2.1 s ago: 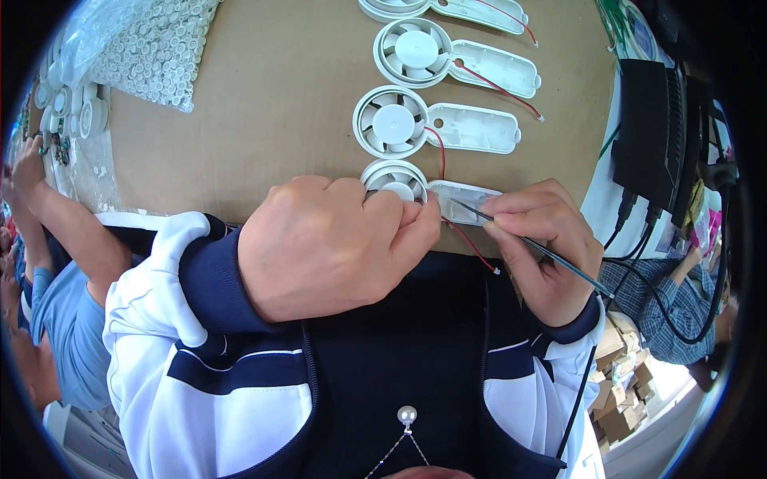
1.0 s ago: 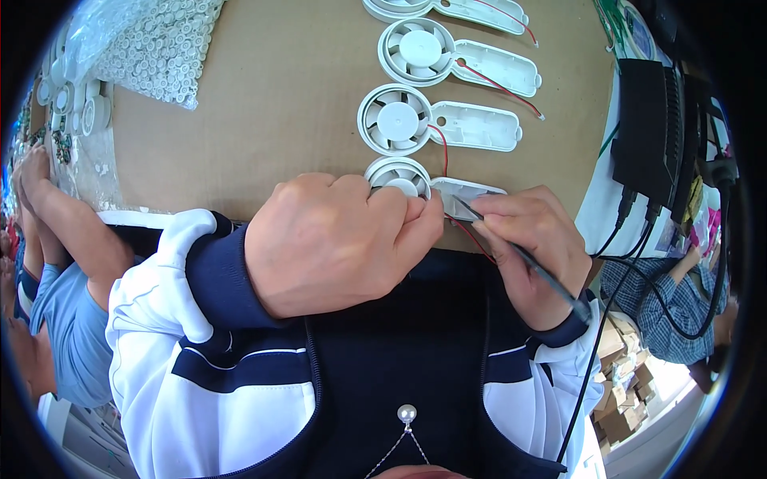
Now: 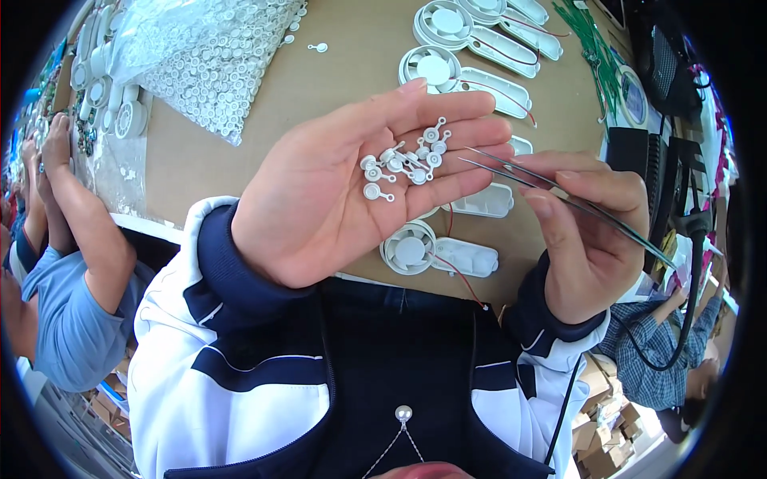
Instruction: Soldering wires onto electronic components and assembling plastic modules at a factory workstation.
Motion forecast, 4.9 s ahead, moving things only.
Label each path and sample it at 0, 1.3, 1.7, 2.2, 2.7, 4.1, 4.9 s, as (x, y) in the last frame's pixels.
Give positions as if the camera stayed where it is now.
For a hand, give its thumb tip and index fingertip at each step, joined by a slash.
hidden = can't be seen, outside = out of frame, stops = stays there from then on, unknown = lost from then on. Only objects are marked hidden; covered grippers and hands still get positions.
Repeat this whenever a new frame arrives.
black metal tweezers: (570, 201) (575, 217) (569, 218) (532, 260) (534, 253) (532, 230) (527, 241)
handful of small white plastic buttons: (405, 162) (415, 197) (412, 201) hidden hidden hidden hidden
small white plastic button with loop: (431, 134) (454, 172) (453, 175) (465, 189) (462, 191) hidden hidden
left hand: (405, 77)/(478, 106) (424, 97)/(487, 158) (414, 102)/(481, 160) (401, 172)/(427, 146) (409, 194)/(433, 187) (408, 196)/(431, 187) (401, 199)/(435, 185)
right hand: (530, 207)/(559, 184) (533, 211)/(550, 196) (527, 217)/(544, 204) (496, 241)/(507, 239) (497, 242)/(504, 227) (490, 221)/(494, 213) (487, 230)/(499, 224)

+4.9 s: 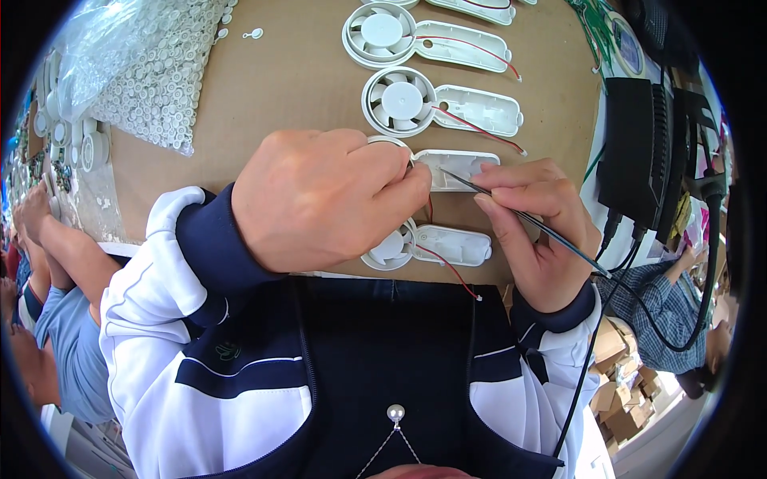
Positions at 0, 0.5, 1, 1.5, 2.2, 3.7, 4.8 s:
black metal tweezers: (525, 217) (525, 215) (528, 208) (559, 196) (594, 82) (596, 93) (551, 151)
small white plastic button with loop: hidden hidden hidden hidden (425, 53) (438, 22) hidden
right hand: (477, 207)/(490, 199) (474, 204)/(482, 198) (479, 199)/(490, 190) (507, 185)/(522, 169) (537, 91)/(561, 51) (545, 102)/(569, 75) (508, 154)/(517, 139)

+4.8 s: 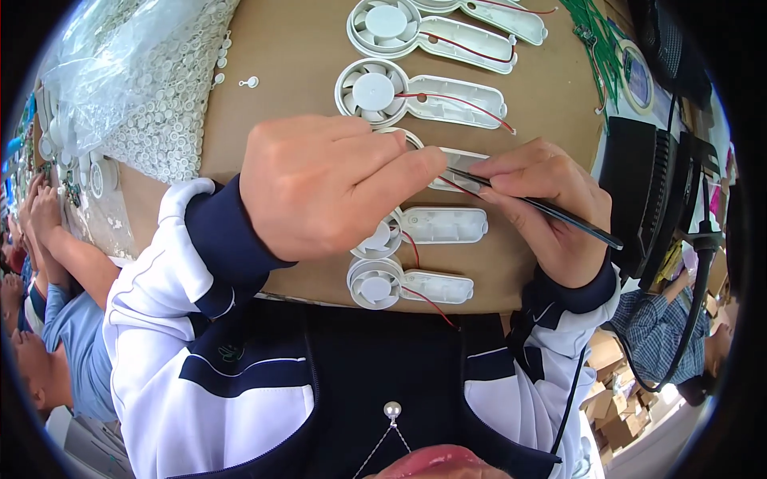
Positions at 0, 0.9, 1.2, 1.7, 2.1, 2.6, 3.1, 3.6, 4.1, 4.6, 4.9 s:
black metal tweezers: (537, 204) (537, 208) (548, 209) (537, 228) (648, 188) (611, 81) (560, 124) (563, 136) (585, 161) (549, 141) (551, 139)
handful of small white plastic buttons: hidden hidden hidden hidden hidden (319, 72) (353, 101) (352, 111) hidden hidden hidden
small white plastic button with loop: hidden hidden hidden hidden hidden (354, 45) (391, 72) (404, 78) (465, 123) hidden hidden
left hand: (386, 171)/(417, 155) (391, 178)/(418, 165) (397, 179)/(420, 164) (401, 178)/(418, 167) (400, 174)/(425, 162) outside outside/(441, 14) (350, 0)/(457, 24) (391, 101)/(442, 74) (393, 101)/(437, 94) (394, 119)/(435, 106)
right hand: (495, 202)/(502, 195) (492, 203)/(504, 199) (503, 203)/(517, 201) (491, 204)/(498, 206) (601, 173)/(611, 159) (598, 100)/(615, 68) (494, 139)/(525, 102) (498, 135)/(530, 108) (532, 159)/(549, 142) (497, 141)/(504, 129) (501, 138)/(510, 125)

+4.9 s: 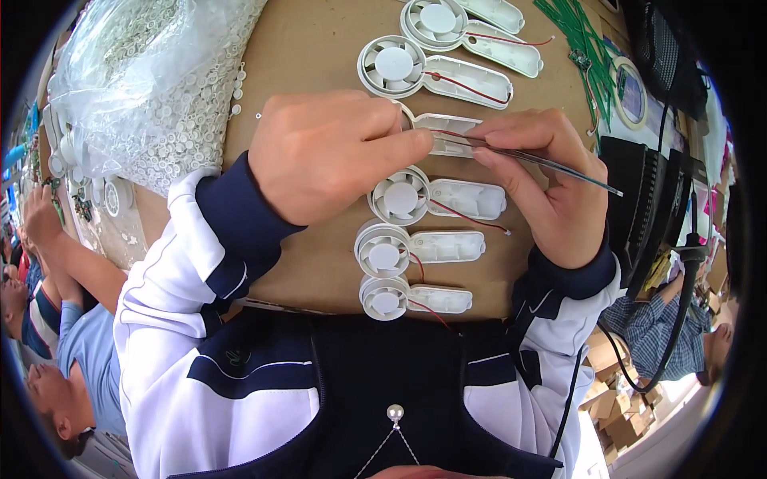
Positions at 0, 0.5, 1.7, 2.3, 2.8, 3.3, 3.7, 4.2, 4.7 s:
black metal tweezers: (527, 157) (531, 156) (523, 174) (536, 152) (588, 145) (625, 93) (546, 87) (587, 74) (577, 81)
handful of small white plastic buttons: hidden hidden hidden hidden hidden (392, 46) (378, 51) (379, 75) hidden
small white plastic button with loop: hidden hidden hidden hidden hidden hidden hidden (473, 47) (455, 34)
left hand: (387, 144)/(423, 133) (379, 148)/(414, 130) (379, 149)/(414, 128) (381, 151)/(419, 130) (379, 147)/(427, 123) outside outside (435, 14)/(486, 29) (442, 41)/(476, 31)
right hand: (482, 158)/(489, 147) (488, 158)/(494, 148) (477, 164)/(483, 158) (485, 150)/(489, 142) (525, 137)/(529, 123) (590, 89)/(607, 75) (489, 92)/(509, 68) (539, 65)/(558, 58) (531, 69)/(552, 62)

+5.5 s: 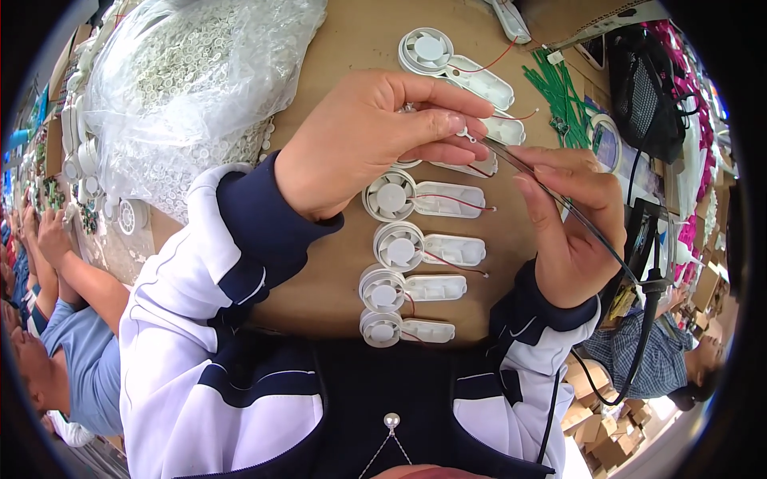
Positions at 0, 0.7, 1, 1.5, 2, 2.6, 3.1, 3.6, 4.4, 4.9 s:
black metal tweezers: (563, 201) (565, 204) (563, 187) (523, 176) (528, 174) (532, 176) (529, 181) (540, 177) (653, 175) (565, 169)
left hand: (463, 125)/(484, 112) (468, 124)/(487, 110) (431, 109)/(456, 93) (400, 141)/(441, 134) (401, 148)/(434, 142) (406, 153)/(438, 145) (403, 152)/(432, 144) (402, 152)/(432, 145) (471, 102)/(497, 94) (455, 37)/(506, 74)
right hand: (514, 187)/(535, 184) (519, 186)/(539, 182) (517, 176)/(526, 170) (487, 175)/(488, 166) (490, 175)/(494, 165) (493, 175)/(497, 169) (491, 177)/(495, 173) (494, 174)/(501, 169) (631, 161)/(635, 153) (527, 165)/(547, 155)

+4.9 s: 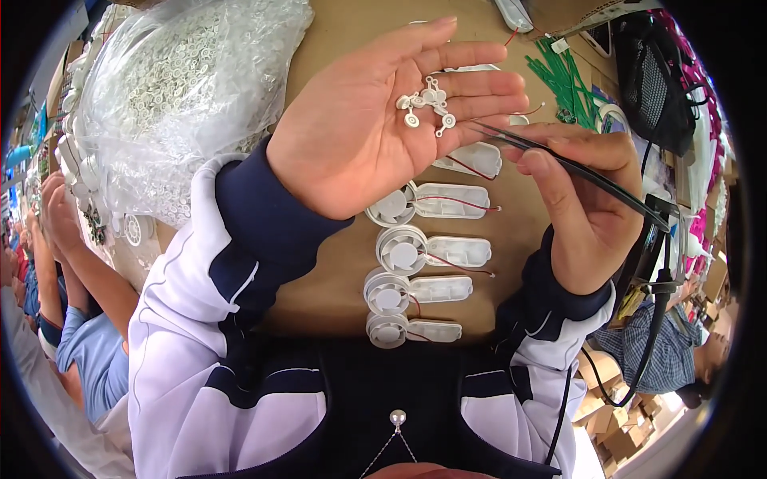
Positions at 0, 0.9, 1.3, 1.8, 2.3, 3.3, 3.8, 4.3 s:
black metal tweezers: (575, 166) (592, 173) (603, 174) (621, 193) (556, 137) (562, 138) (555, 132) (664, 126)
handful of small white plastic buttons: (425, 104) (439, 127) (424, 114) (402, 98) hidden hidden hidden (382, 67)
small white plastic button with loop: (448, 121) (491, 114) (505, 109) (523, 127) hidden hidden hidden hidden
left hand: (447, 25)/(507, 62) (485, 78)/(514, 83) (503, 110)/(521, 106) (446, 57)/(496, 58) (428, 101)/(477, 90) (417, 122)/(453, 105) (414, 121)/(451, 101) (379, 0)/outside
right hand: (534, 162)/(556, 151) (544, 159)/(565, 151) (559, 161)/(579, 151) (574, 173)/(592, 165) (520, 136)/(521, 128) (522, 133)/(522, 136) (512, 131)/(516, 121) (624, 104)/(633, 83)

